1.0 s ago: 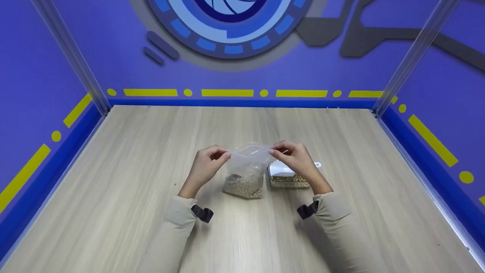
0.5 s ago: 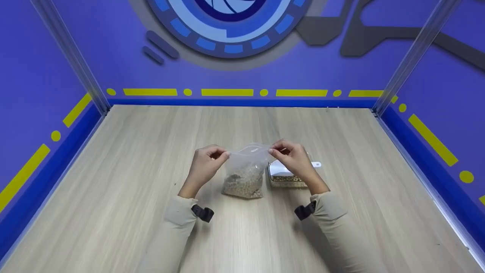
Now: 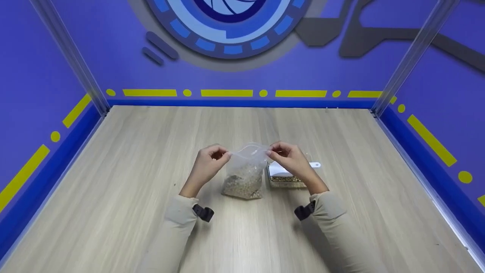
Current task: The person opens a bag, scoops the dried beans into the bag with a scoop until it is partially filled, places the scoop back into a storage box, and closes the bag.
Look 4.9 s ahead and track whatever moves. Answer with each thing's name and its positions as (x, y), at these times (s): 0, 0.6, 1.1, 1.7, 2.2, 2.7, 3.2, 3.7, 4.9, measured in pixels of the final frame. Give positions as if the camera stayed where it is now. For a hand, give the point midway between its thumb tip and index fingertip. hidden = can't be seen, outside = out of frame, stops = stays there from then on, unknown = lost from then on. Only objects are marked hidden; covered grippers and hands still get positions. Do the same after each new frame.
right hand: (270, 156) (269, 157) (270, 157) (266, 159) (267, 160) (263, 160) (261, 161) (260, 161) (247, 161)

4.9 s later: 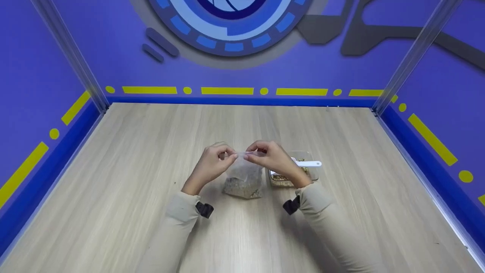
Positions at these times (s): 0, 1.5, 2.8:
left hand: (239, 159) (233, 159) (228, 159)
right hand: (248, 159) (261, 157) (270, 156)

